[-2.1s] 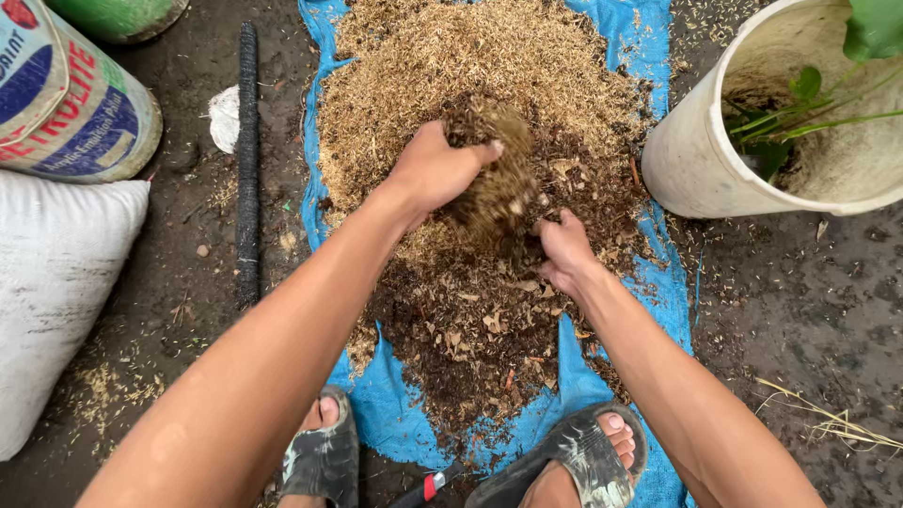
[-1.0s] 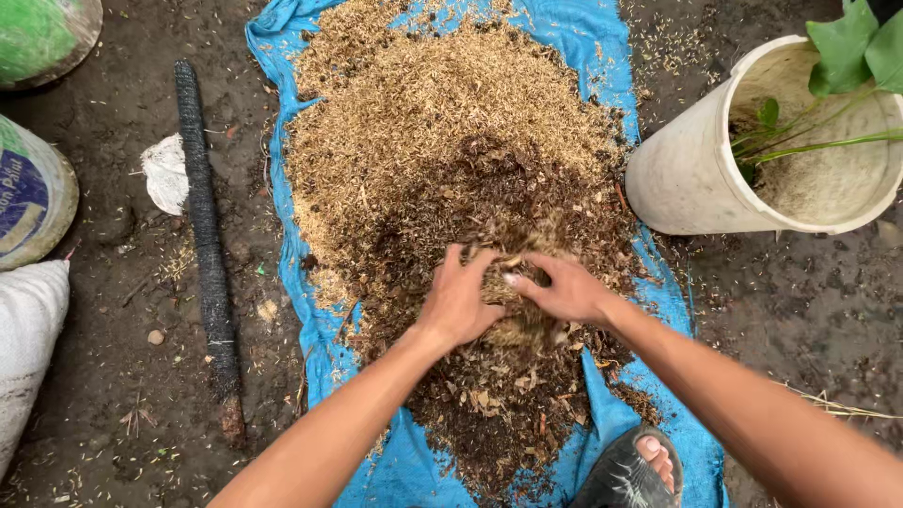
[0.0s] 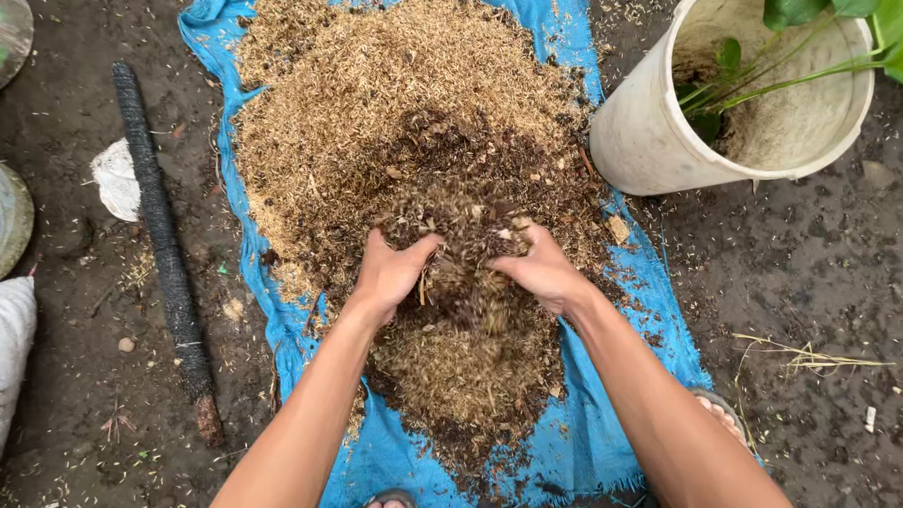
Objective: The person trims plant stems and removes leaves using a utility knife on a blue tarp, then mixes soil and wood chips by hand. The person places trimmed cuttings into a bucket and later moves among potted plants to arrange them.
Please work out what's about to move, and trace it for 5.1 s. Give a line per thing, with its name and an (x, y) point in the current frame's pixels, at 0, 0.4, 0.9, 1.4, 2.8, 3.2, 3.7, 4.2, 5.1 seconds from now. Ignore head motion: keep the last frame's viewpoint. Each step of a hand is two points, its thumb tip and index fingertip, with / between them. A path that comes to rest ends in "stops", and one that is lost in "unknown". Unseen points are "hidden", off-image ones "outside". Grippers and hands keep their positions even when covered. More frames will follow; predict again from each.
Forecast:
white plastic bucket with plant cuttings: (734, 96) (734, 96) (734, 96) (865, 121) (857, 199) stops
blue woven tarp: (437, 254) (437, 254) (437, 254) (437, 254) (478, 292) (478, 267) (440, 115) (488, 281) (469, 266)
pile of soil and wood chip mix: (430, 212) (428, 209) (422, 208) (422, 208) (427, 149) (422, 123) (267, 1) (439, 175) (439, 183)
left hand: (442, 242)/(405, 236) (411, 282)/(403, 258) (359, 403)/(301, 380) (353, 408)/(301, 385) (228, 138)/(240, 139) (213, 186)/(226, 182) (33, 92)/(69, 82) (288, 383)/(274, 386) (438, 274)/(410, 247)
right hand: (489, 264)/(485, 235) (542, 299)/(564, 242) (781, 178)/(745, 195) outside/(883, 170) (708, 201)/(706, 197) (683, 80)/(689, 64) (808, 9)/outside (726, 228)/(731, 218) (481, 296)/(484, 242)

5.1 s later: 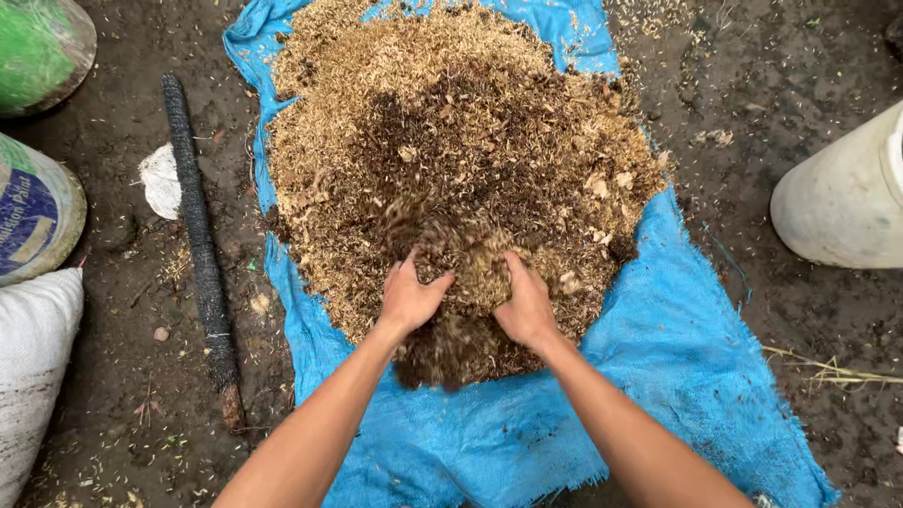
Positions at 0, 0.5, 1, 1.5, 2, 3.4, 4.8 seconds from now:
left hand: (454, 278)/(428, 251) (462, 164)/(445, 160) (476, 240)/(442, 216) (437, 179)/(424, 197) (442, 217)/(387, 211) (468, 290)/(415, 292) (439, 196)/(383, 187)
right hand: (496, 301)/(500, 249) (530, 189)/(539, 149) (475, 227)/(516, 219) (532, 208)/(544, 190) (488, 229)/(546, 207) (480, 315)/(529, 277) (471, 214)/(527, 196)

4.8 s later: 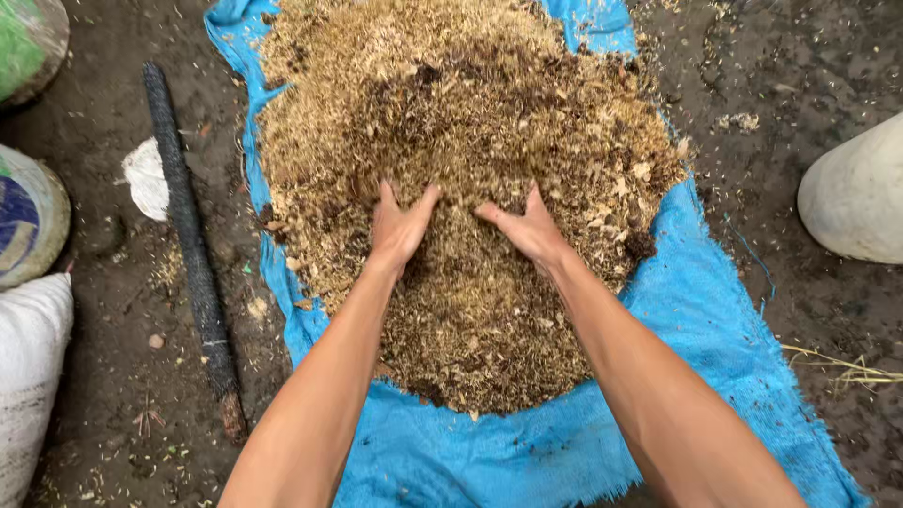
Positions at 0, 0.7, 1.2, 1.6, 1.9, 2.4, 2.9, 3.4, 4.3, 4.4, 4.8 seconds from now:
blue woven tarp: (487, 268) (487, 268) (487, 268) (487, 268) (487, 268) (487, 268) (487, 268) (487, 268) (516, 312) (517, 305) (526, 129)
pile of soil and wood chip mix: (463, 190) (463, 192) (463, 196) (464, 201) (466, 205) (465, 204) (466, 201) (465, 199) (457, 159) (458, 150) outside
left hand: (443, 190)/(383, 179) (409, 171)/(388, 168) (429, 290)/(380, 290) (430, 235)/(442, 230) (412, 185)/(401, 179) (437, 237)/(390, 249) (432, 175)/(433, 160) (424, 342)/(399, 300) (394, 328)/(395, 326) (377, 295)/(379, 295) (145, 30)/(144, 40)
right hand: (477, 208)/(535, 186) (517, 157)/(520, 174) (538, 282)/(565, 265) (529, 252)/(526, 253) (531, 183)/(551, 192) (508, 244)/(540, 235) (497, 177)/(532, 163) (582, 267)/(596, 246) (730, 294)/(742, 300) (763, 257)/(766, 269) outside

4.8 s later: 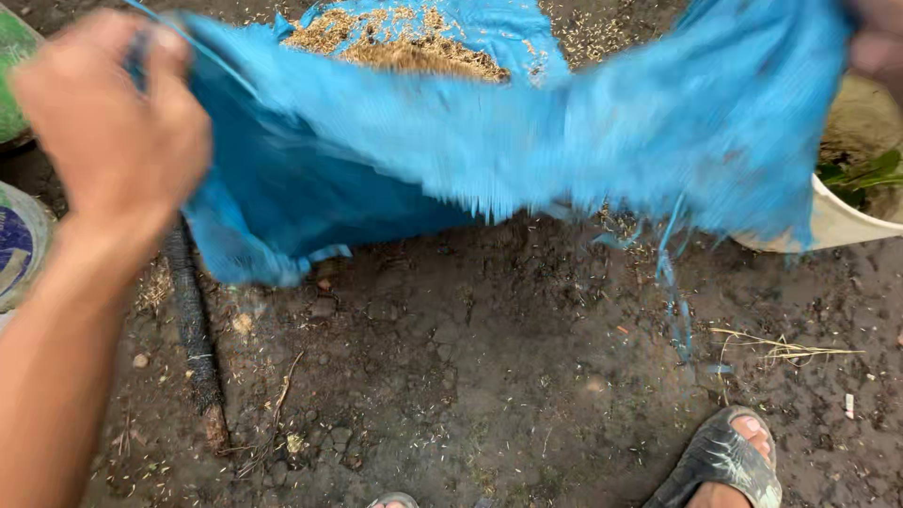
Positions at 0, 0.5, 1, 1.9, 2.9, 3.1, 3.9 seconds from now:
blue woven tarp: (473, 141) (445, 113) (482, 300) (495, 287) (509, 279) (516, 281) (489, 291)
pile of soil and wood chip mix: (402, 47) (373, 13) (415, 182) (443, 183) (455, 186) (463, 179) (442, 192)
left hand: (166, 71)/(163, 79) (101, 75)/(115, 80) (430, 480)/(429, 464) (361, 263)/(349, 242) (313, 110)/(319, 120) (333, 97)/(341, 110) (266, 237)/(219, 224)

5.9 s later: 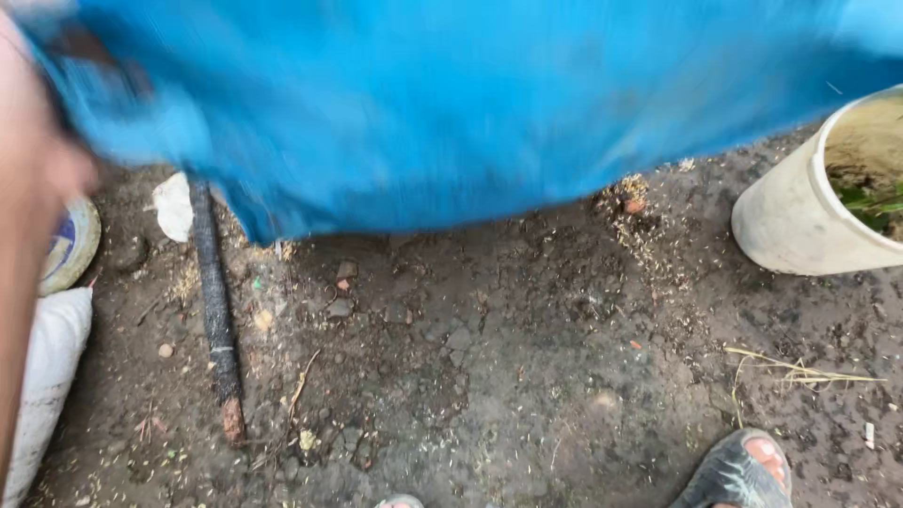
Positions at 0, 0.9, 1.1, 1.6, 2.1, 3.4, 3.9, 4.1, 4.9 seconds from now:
blue woven tarp: (451, 106) (482, 272) stops
left hand: (114, 50)/(154, 62) (446, 375)/(437, 342) (480, 363)/(489, 349) (436, 201)/(436, 191) (478, 248)/(488, 230) (450, 134)/(449, 106) (813, 162)/(850, 84) outside outside

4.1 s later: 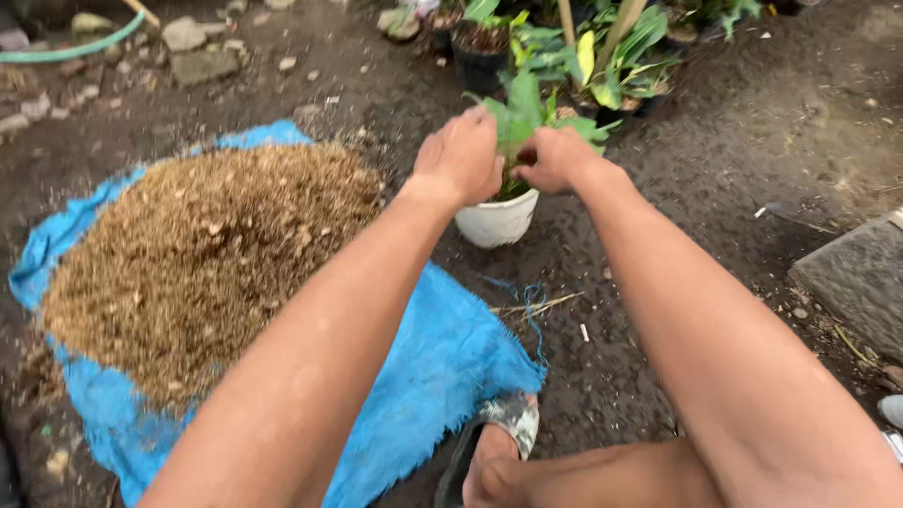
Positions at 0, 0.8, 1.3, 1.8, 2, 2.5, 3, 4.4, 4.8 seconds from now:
left hand: (496, 157)/(490, 112) (670, 211)/(695, 148) outside outside outside outside unknown
right hand: (516, 172)/(522, 160) (701, 237)/(702, 226) outside outside outside outside unknown

